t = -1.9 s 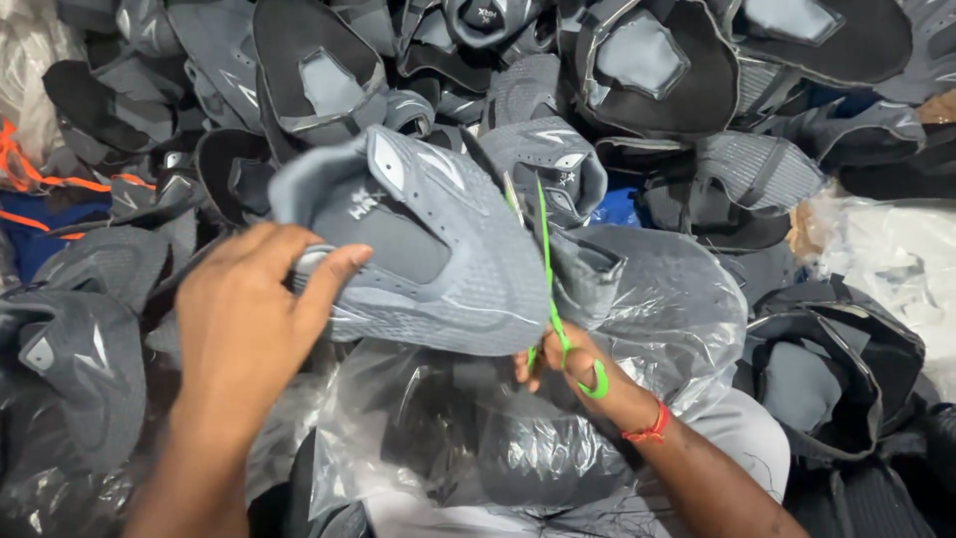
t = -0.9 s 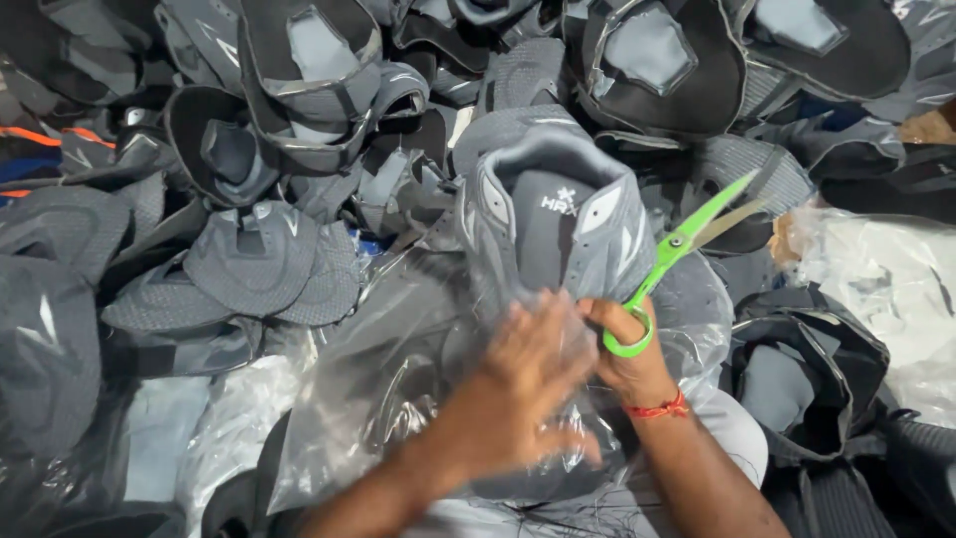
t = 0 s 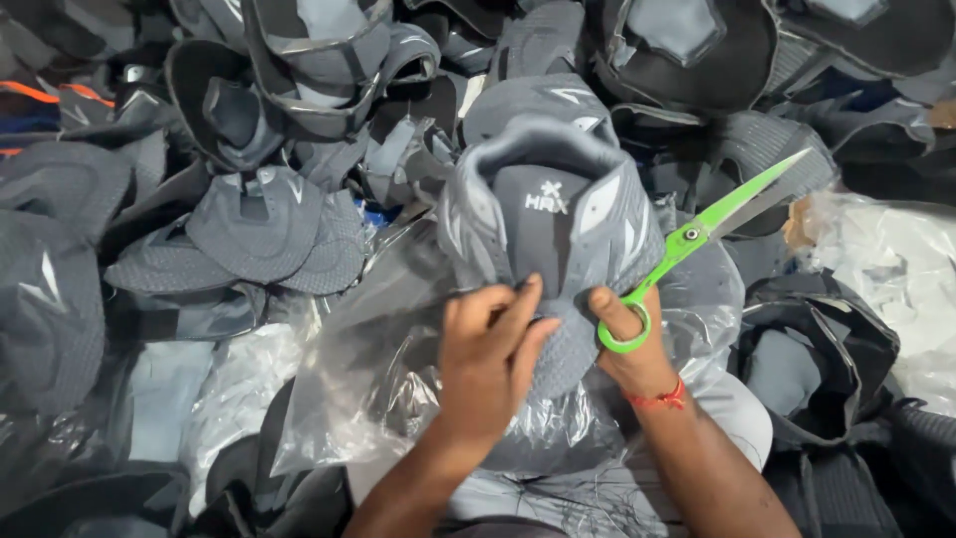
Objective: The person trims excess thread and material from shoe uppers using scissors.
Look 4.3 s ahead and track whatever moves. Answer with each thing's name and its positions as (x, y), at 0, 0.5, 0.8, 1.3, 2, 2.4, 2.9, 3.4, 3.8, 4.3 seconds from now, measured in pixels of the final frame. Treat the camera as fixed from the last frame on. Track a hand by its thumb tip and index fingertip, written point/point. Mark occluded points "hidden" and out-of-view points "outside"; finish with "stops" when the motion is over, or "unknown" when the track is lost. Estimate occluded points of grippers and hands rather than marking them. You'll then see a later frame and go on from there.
green-handled scissors: (687, 239) (692, 233) (706, 227) (725, 231) (654, 246) (597, 246) (497, 303) stops
grey HRX shoe upper: (545, 247) (548, 257) (566, 255) (579, 258) (520, 295) (364, 254) (308, 248) (313, 249) stops
left hand: (544, 323)/(528, 283) (520, 358)/(517, 357) (483, 375)/(466, 353) (430, 294)/(426, 284) (497, 359)/(494, 308) (400, 321)/(371, 276) (365, 313)/(345, 296) (372, 316)/(334, 284) (372, 317)/(350, 293) (373, 315)/(355, 294)
right hand: (593, 294)/(595, 231) (602, 285)/(589, 239) (629, 280)/(616, 230) (637, 287)/(632, 224) (580, 299)/(577, 247) (550, 296)/(572, 291) (496, 357)/(543, 329) (494, 352)/(542, 328) (489, 352)/(536, 330) (495, 339)/(543, 329)

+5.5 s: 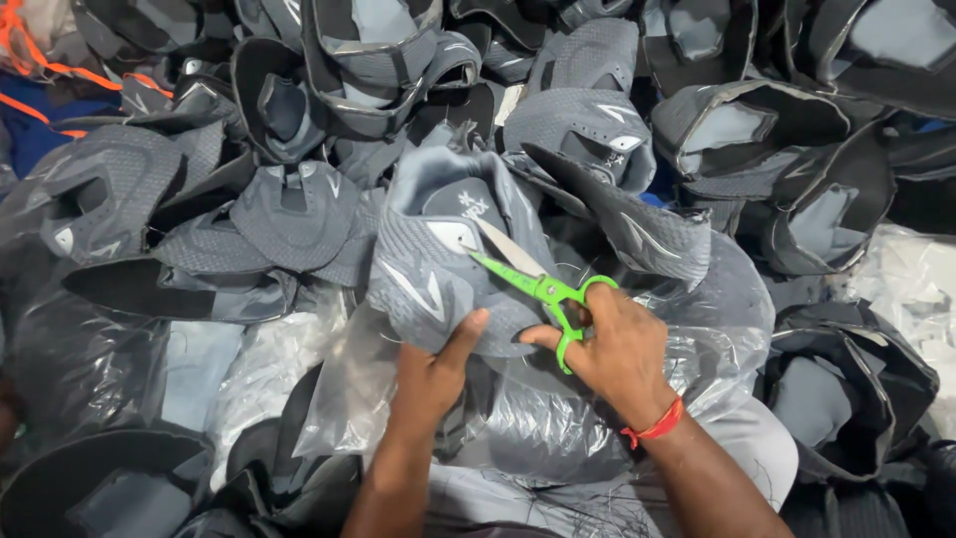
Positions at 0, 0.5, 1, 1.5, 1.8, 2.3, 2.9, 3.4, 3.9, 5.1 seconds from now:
green-handled scissors: (547, 290) (564, 281) (634, 231) (705, 251) (641, 260) (558, 280) (513, 308) (507, 315) (510, 315) (561, 273)
grey HRX shoe upper: (456, 254) (461, 250) (494, 269) (564, 270) (556, 259) (406, 225) (387, 220) (394, 229) (407, 232) (391, 233)
left hand: (480, 317)/(471, 295) (488, 319)/(481, 306) (487, 334)/(467, 283) (582, 379)/(510, 285) (562, 362)/(540, 302) (438, 321)/(436, 309) (407, 311)/(390, 291) (402, 311)/(380, 278) (413, 314)/(397, 281) (402, 324)/(372, 290)
right hand: (524, 339)/(588, 319) (538, 329)/(599, 317) (600, 292)/(609, 303) (614, 315)/(621, 296) (574, 331)/(573, 332) (546, 337)/(590, 311) (514, 361)/(567, 335) (512, 361)/(557, 330) (517, 356)/(561, 334) (539, 325)/(575, 323)

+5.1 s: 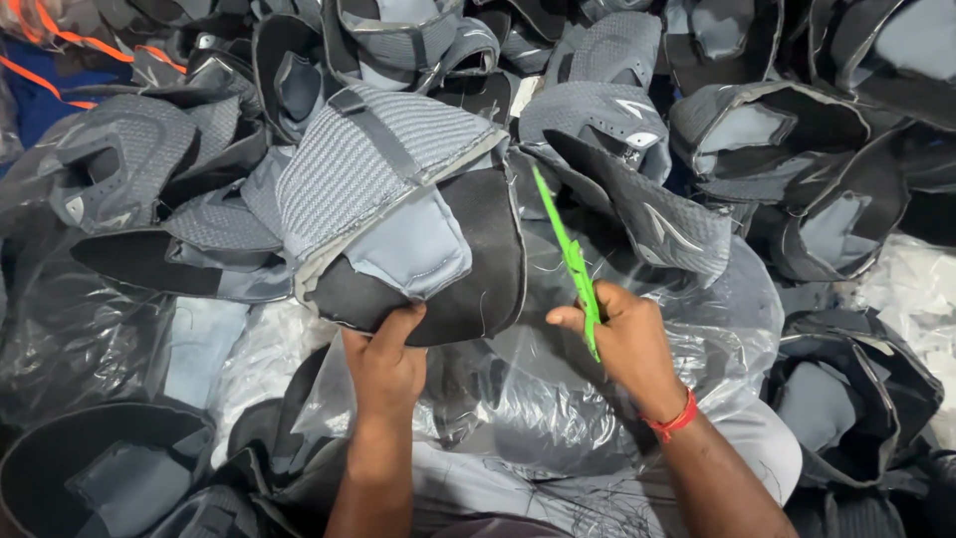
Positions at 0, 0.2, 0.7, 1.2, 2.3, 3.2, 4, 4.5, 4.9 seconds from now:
green-handled scissors: (575, 266) (577, 270) (604, 254) (624, 235) (636, 233) (770, 262) (537, 307) (539, 285) (531, 291)
grey HRX shoe upper: (406, 217) (409, 217) (453, 234) (516, 286) (454, 222) hidden hidden hidden hidden
grey HRX shoe upper: (650, 209) (650, 209) (650, 209) (650, 209) (650, 209) (676, 230) (462, 116) (538, 155) (418, 167)
left hand: (414, 310)/(384, 275) (416, 311)/(388, 278) (447, 321)/(428, 283) (450, 310)/(510, 268) (442, 252)/(432, 223) (660, 238)/(666, 148) (438, 199)/(413, 174) (449, 241)/(441, 198) (333, 154)/(349, 148)
right hand: (552, 317)/(587, 317) (548, 324)/(590, 311) (571, 316)/(581, 299) (574, 294)/(579, 285) (588, 282)/(582, 290) (675, 280)/(661, 289) (600, 356)/(539, 396) (598, 326)/(561, 373) (579, 321)/(543, 373)

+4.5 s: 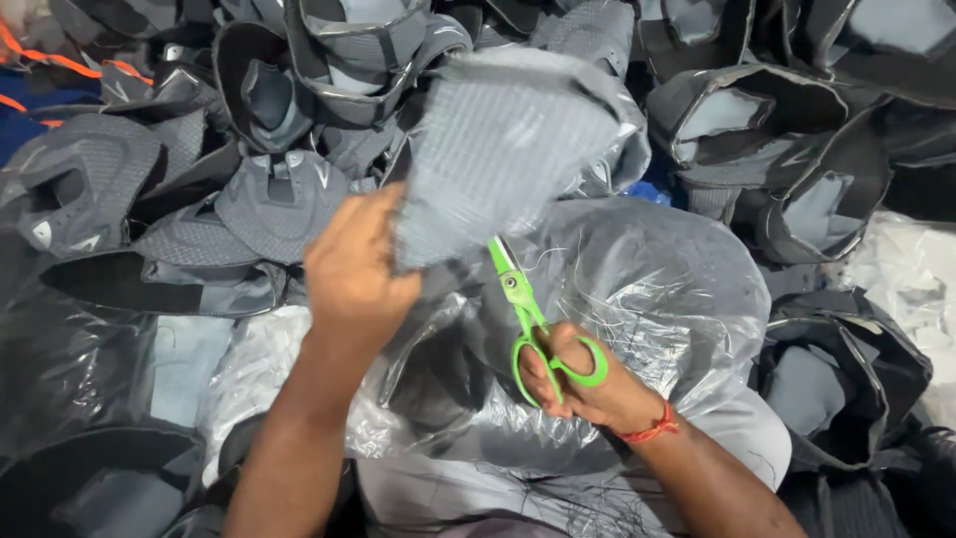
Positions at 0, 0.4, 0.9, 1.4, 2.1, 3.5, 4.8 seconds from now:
green-handled scissors: (515, 287) (508, 294) (543, 346) (614, 249) (712, 228) (520, 302) (505, 302)
grey HRX shoe upper: (500, 157) (382, 175) (415, 225) (489, 277) (525, 273) (413, 252) (341, 264)
grey shoe upper with black lining: hidden (494, 172) (511, 250) stops
left hand: (418, 249)/(405, 206) (293, 167)/(310, 159) (327, 203)/(354, 181) (470, 351)/(452, 326) (518, 368)/(508, 294) (459, 325)/(450, 305) (393, 322)/(380, 301)
right hand: (575, 326)/(543, 375) (557, 322)/(525, 375) (577, 326)/(541, 380) (608, 273)/(598, 282) (606, 272)/(627, 258) (522, 376)/(541, 375) (506, 359)/(559, 334)

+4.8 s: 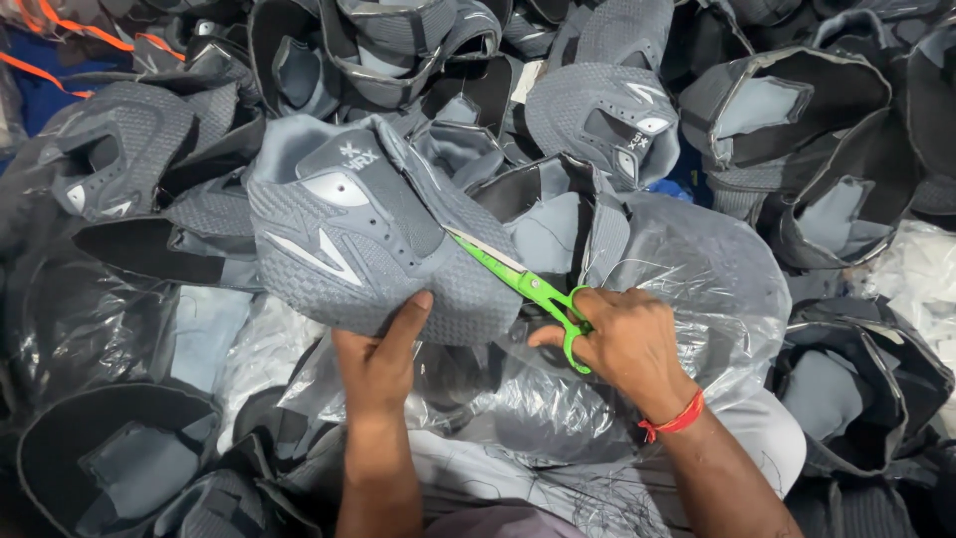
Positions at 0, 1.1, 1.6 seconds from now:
green-handled scissors: (533, 287) (514, 312) (516, 312)
grey HRX shoe upper: (373, 239) (381, 269) (384, 272)
left hand: (422, 299)/(410, 277) (373, 279)/(365, 268) (385, 274)/(382, 242)
right hand: (531, 344)/(586, 323) (520, 361)/(563, 322) (519, 359)/(565, 323)

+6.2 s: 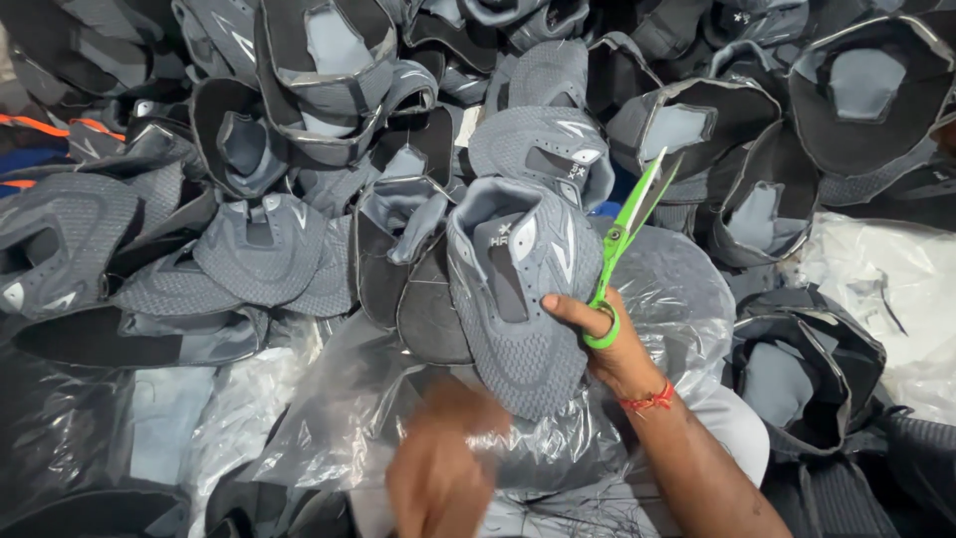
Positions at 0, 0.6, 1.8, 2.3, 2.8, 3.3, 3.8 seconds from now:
green-handled scissors: (615, 242) (625, 272) (526, 313) (510, 318) (506, 324) (544, 289) (571, 261)
grey HRX shoe upper: (520, 291) (549, 281) (414, 308) (395, 326) (390, 322) (423, 296) (486, 283)
left hand: (520, 473)/(459, 391) (507, 373)/(518, 308) (444, 335)/(418, 298) (423, 343)/(405, 306) (428, 343)/(410, 307) (487, 360)/(484, 320) (513, 363)/(508, 336)
right hand: (551, 305)/(539, 272) (628, 347)/(572, 314) (515, 347)/(562, 324) (511, 348)/(559, 334) (507, 349)/(551, 339) (532, 352)/(530, 342) (552, 310)/(548, 326)

